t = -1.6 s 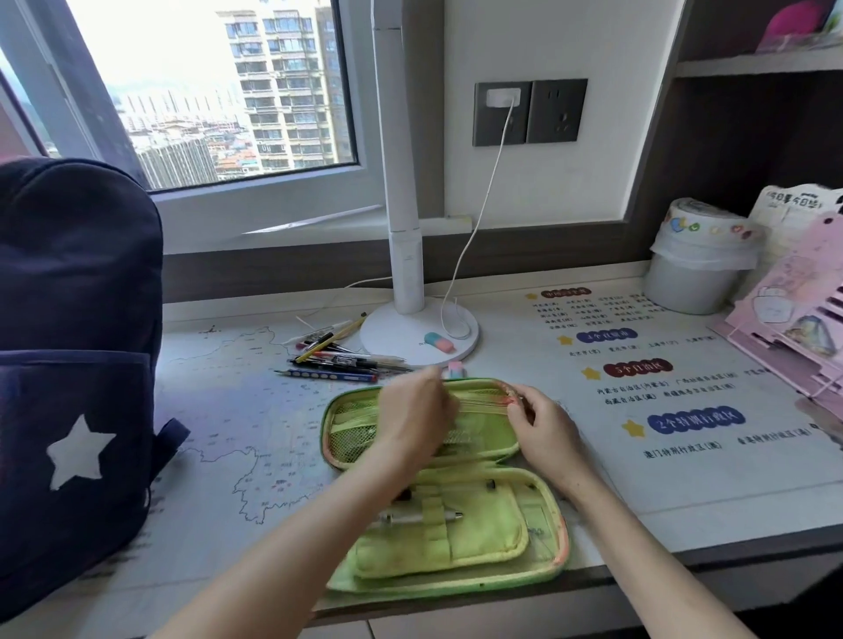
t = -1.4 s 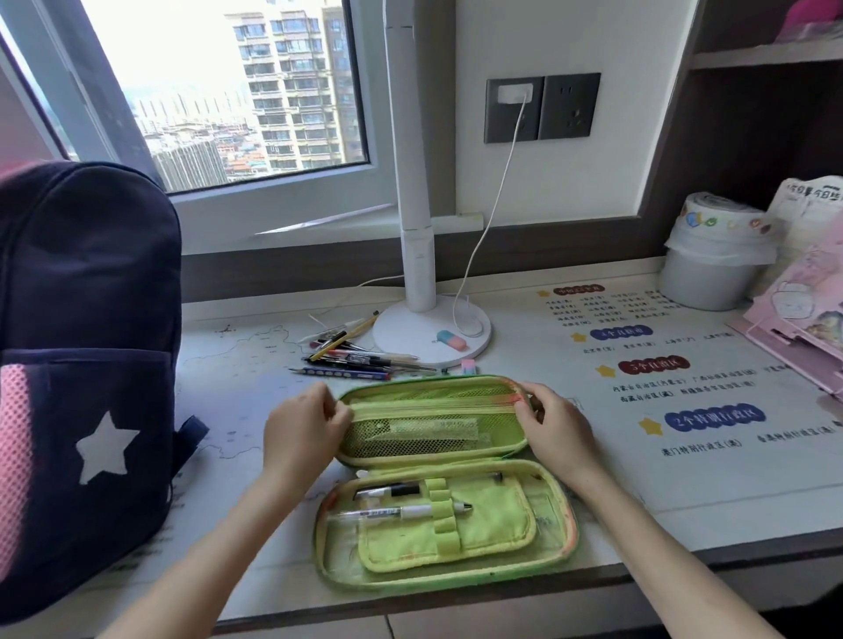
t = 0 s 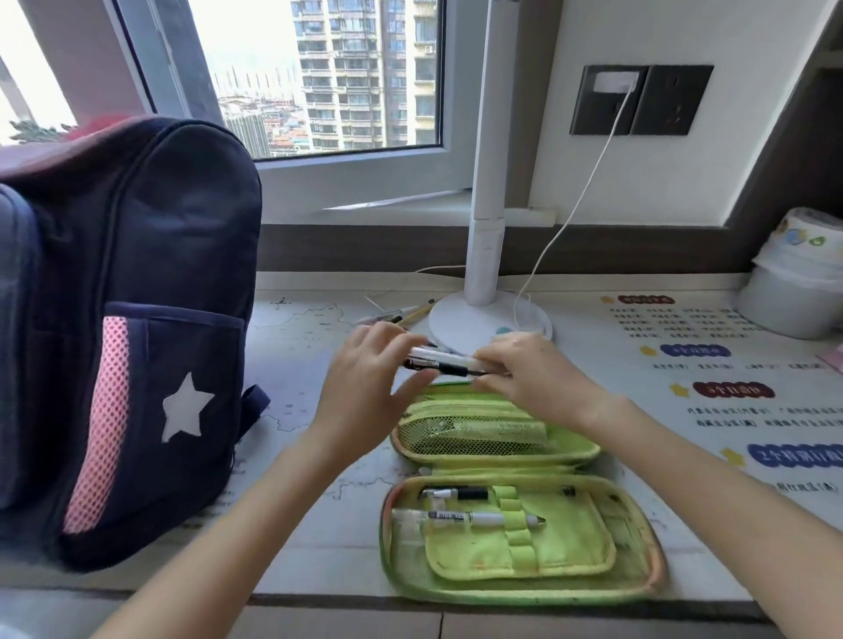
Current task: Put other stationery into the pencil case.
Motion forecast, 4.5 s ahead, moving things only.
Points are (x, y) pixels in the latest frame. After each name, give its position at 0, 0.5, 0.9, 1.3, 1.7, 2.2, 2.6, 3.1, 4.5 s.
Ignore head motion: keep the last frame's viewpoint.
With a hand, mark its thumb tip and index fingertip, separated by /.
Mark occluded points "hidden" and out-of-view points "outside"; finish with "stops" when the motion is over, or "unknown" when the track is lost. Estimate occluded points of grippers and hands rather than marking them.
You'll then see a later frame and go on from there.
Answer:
clear gel pen with black grip: (435, 366) (451, 513) (460, 534) (490, 543) (501, 542) stops
translucent pen with red tip: (454, 357) (531, 443) (539, 453) (537, 456) (515, 467) (410, 477) (448, 492) (466, 491) (473, 499)
left hand: (433, 364)/(421, 343) (400, 496)/(399, 490) (402, 528)/(400, 527) (448, 542)/(444, 536) (473, 506)/(451, 465) (378, 480)/(384, 482) (425, 504)/(433, 505) (448, 494)/(451, 490) (436, 507)/(420, 509)
right hand: (469, 382)/(499, 385) (571, 457)/(558, 457) (577, 472)/(570, 465) (574, 477)/(569, 466) (575, 491)/(558, 473) (579, 476)/(555, 466) (556, 482)/(551, 478) (555, 502)/(539, 502) (528, 473)/(522, 484)

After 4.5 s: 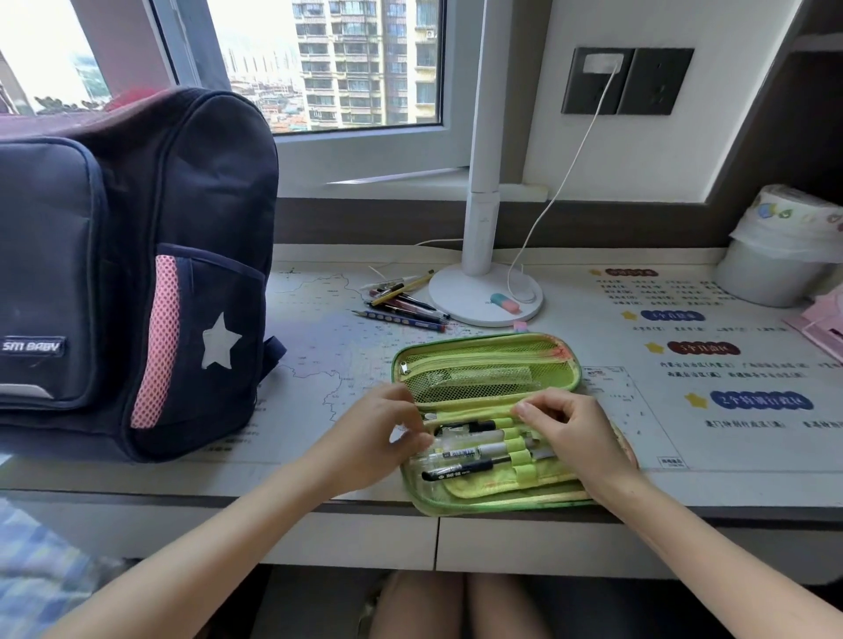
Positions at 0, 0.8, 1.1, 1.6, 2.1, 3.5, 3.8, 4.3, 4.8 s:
blue dotted pencil: (400, 319) (400, 319) (420, 322) (366, 326) (450, 474) (511, 432) stops
yellow pencil and white pen bunch: (400, 287) (400, 287) (400, 287) (400, 287) (400, 287) (400, 287) (406, 280) (405, 278) (386, 275)
left hand: (434, 431)/(420, 435) (402, 340)/(402, 346) (405, 321)/(410, 313) (359, 338)/(368, 334) (393, 489)/(423, 477) (384, 307)/(385, 303) (394, 284)/(385, 276) (391, 282)/(384, 289) (369, 281)/(366, 289)
right hand: (514, 404)/(508, 413) (503, 357)/(497, 371) (465, 307)/(458, 314) (512, 324)/(506, 333) (584, 415)/(575, 415) (482, 305)/(480, 307) (409, 307)/(423, 300) (408, 315)/(420, 310) (430, 306)/(432, 310)

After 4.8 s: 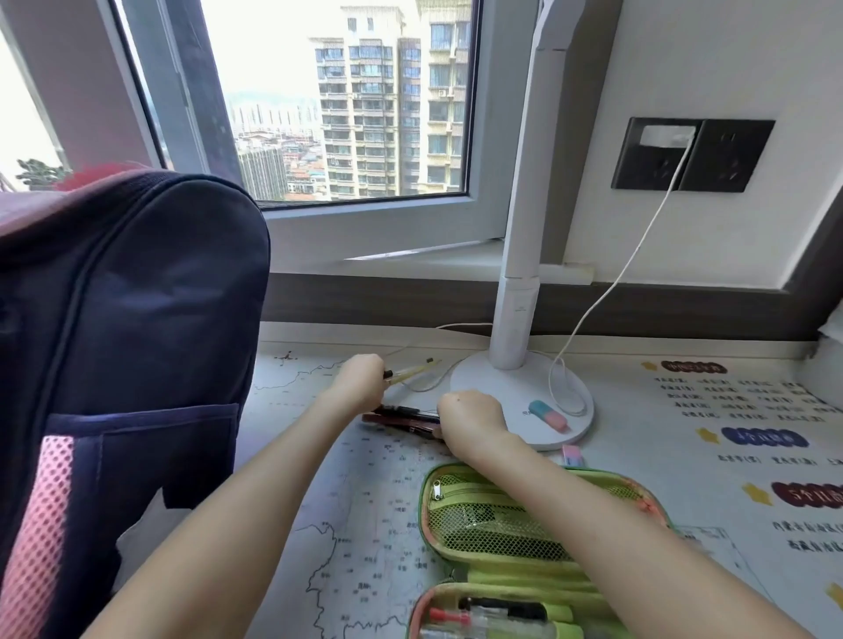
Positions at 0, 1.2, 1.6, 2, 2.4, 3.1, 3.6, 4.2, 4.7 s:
yellow pencil and white pen bunch: (399, 373) outside outside outside stops
pink pen and black-grip pen bunch: (411, 424) (655, 586) outside outside outside outside stops
thin black pen: hidden (392, 515) (392, 515) (392, 515) (392, 515) (410, 473) outside outside outside
black click pen: (408, 412) (408, 412) (408, 412) (408, 412) (408, 412) (420, 433) (553, 488) outside outside
left hand: (378, 378)/(374, 390) outside outside outside outside/(475, 585) (382, 462)/(378, 455) (469, 593)/(474, 592) (442, 546)/(452, 557) (472, 451)/(453, 452)
right hand: (454, 420)/(456, 426) (669, 596)/outside outside outside/(564, 621) (575, 638)/(536, 575) (443, 437)/(451, 431) (587, 486)/(588, 490) (572, 613)/(572, 602) (658, 479)/(649, 458)

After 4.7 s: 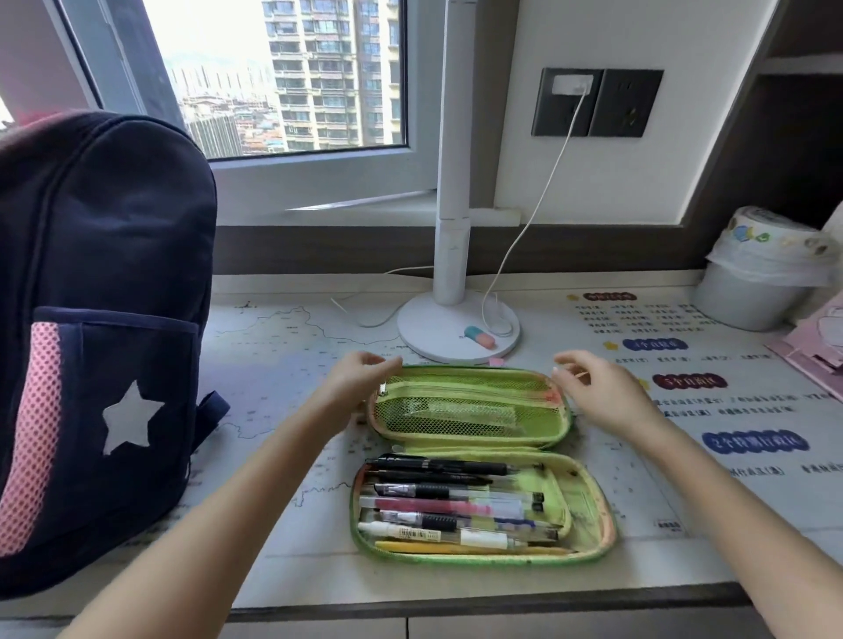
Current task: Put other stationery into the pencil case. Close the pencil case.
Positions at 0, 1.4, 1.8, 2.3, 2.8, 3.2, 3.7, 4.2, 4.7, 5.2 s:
green pencil case: (477, 461) (484, 491) (477, 462) (472, 426) (478, 442) (487, 451) (483, 448) (504, 479) (483, 470) (479, 472)
pink and blue eraser: (479, 337) (498, 338) (634, 351) (567, 434) (575, 464) (581, 467) (574, 454) hidden hidden hidden
pink and blue eraser: (497, 361) hidden (589, 345) (572, 403) (556, 454) (556, 454) hidden hidden hidden hidden
left hand: (407, 358)/(395, 366) (469, 480)/(493, 419) (436, 370)/(432, 369) (439, 334)/(432, 338) (456, 376)/(452, 363) (460, 391)/(457, 375) (455, 372)/(454, 359) (459, 451)/(473, 424) (406, 405)/(419, 404) (396, 418)/(403, 429)
right hand: (551, 366)/(549, 355) (497, 338)/(495, 333) (588, 351)/(584, 340) (540, 420)/(547, 421) (587, 456)/(549, 433) (573, 445)/(557, 464) (566, 447)/(572, 431) (655, 411)/(639, 391) (469, 541)/(451, 422) (465, 528)/(459, 426)

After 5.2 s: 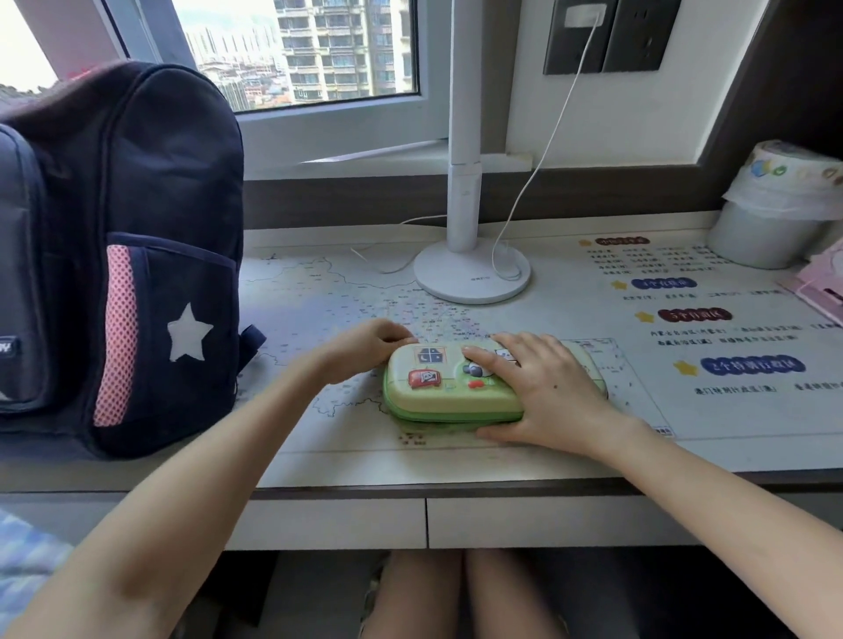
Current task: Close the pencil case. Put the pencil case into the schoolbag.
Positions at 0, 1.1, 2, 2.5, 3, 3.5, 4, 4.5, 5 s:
green pencil case: (487, 385) (499, 381) (499, 384) (569, 336) (586, 329) stops
navy and pink schoolbag: (119, 264) (119, 264) (119, 264) (119, 264) (15, 295) (43, 296) (24, 276) (349, 331) (333, 338)
left hand: (413, 346)/(420, 357) (425, 428)/(461, 338) (431, 431)/(482, 336) (312, 273)/(310, 227) (199, 175)/(94, 102) (68, 75)/(82, 85) outside/(3, 76) (287, 287)/(321, 295) (204, 339)/(227, 330)
right hand: (474, 430)/(469, 348) (463, 436)/(493, 455) (549, 328)/(540, 292) (555, 348)/(582, 294) (411, 292)/(415, 262) (381, 303)/(384, 288) (385, 188)/(382, 194) (486, 325)/(491, 358) (505, 339)/(500, 341)

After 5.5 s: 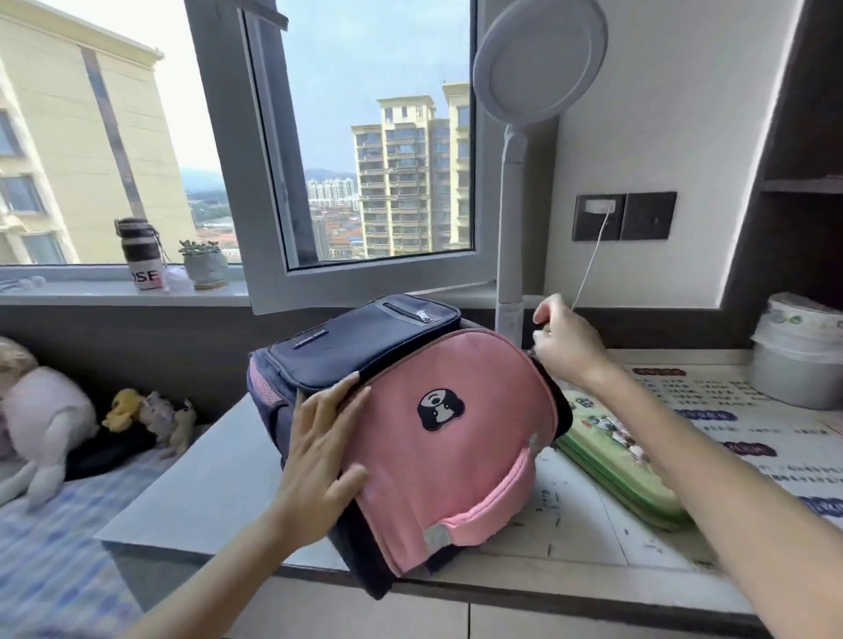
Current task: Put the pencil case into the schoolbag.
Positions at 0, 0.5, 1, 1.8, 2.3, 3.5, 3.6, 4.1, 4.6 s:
green pencil case: (619, 461) (619, 461) (619, 461) (619, 461) (619, 461) (616, 454) (614, 453) (510, 459) (401, 424)
navy and pink schoolbag: (408, 435) (396, 410) (408, 405) (396, 397) (393, 410) (424, 439) (422, 435) (414, 443) (414, 428)
left hand: (363, 458)/(371, 386) (366, 443)/(378, 395) (356, 375)/(364, 365) (337, 328)/(335, 350) (371, 351)/(373, 335) (349, 321)/(355, 300) (349, 320)/(354, 301) (354, 318)/(361, 298) (364, 310)/(367, 309)
right hand: (542, 333)/(536, 320) (499, 303)/(498, 294) (493, 300)/(492, 296) (387, 509)/(387, 527) (420, 450)/(420, 403) (603, 478)/(626, 425) (604, 497)/(625, 419) (523, 498)/(508, 425) (387, 448)/(409, 402)

